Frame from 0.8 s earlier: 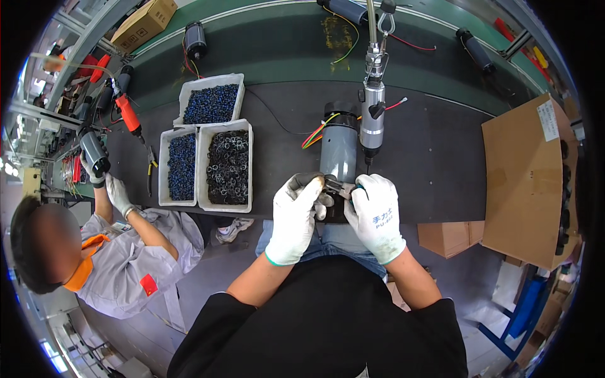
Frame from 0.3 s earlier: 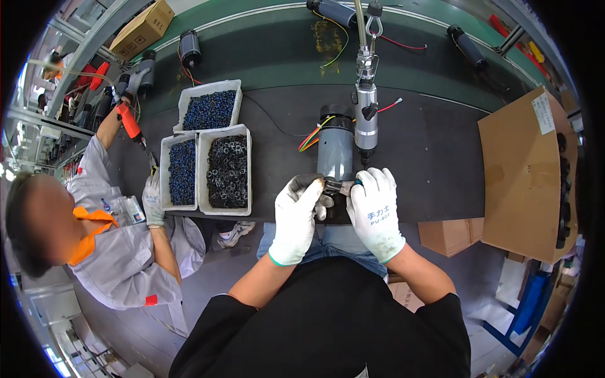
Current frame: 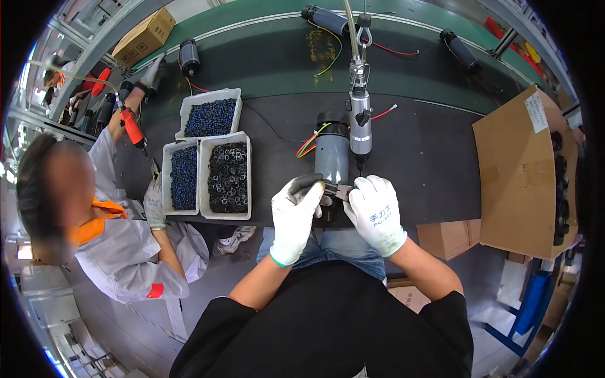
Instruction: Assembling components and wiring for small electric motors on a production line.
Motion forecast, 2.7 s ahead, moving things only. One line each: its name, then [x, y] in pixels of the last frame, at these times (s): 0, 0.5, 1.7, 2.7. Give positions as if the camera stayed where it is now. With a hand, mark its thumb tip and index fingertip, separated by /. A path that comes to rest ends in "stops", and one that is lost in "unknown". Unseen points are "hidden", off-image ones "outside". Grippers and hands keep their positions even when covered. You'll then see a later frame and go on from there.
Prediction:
gray electric motor with black fan and wires: [332, 163] [336, 157] [317, 179] [324, 183]
blue-handled pliers: [345, 193] [378, 179] [359, 165] [362, 171]
left hand: [320, 185]/[318, 176] [344, 159]/[316, 130] [329, 202]/[299, 150] [332, 199]/[300, 153]
right hand: [352, 203]/[355, 196] [372, 183]/[377, 181] [381, 188]/[380, 162] [384, 192]/[386, 178]

